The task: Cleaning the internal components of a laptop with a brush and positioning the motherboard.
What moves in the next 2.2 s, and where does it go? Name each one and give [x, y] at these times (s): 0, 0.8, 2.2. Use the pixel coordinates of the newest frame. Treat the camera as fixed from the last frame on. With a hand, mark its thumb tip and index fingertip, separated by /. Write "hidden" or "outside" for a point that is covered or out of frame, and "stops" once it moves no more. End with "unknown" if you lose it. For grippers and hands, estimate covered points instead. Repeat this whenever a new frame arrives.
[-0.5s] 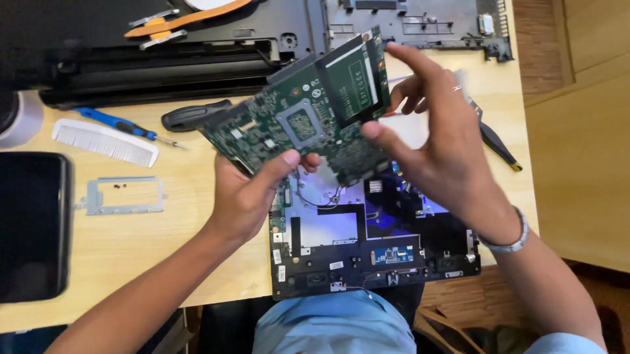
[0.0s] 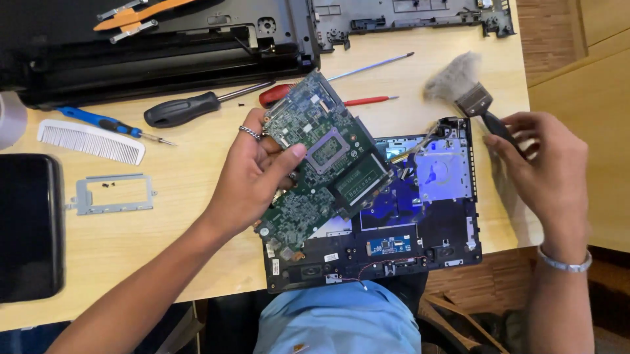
black-handled cleaning brush: [480, 108] [460, 207] [396, 194]
left hand: [302, 149]/[289, 118] [309, 156]/[305, 130] [304, 146]/[299, 118]
right hand: [491, 141]/[509, 125] [562, 221]/[532, 209] [369, 189]/[360, 181]

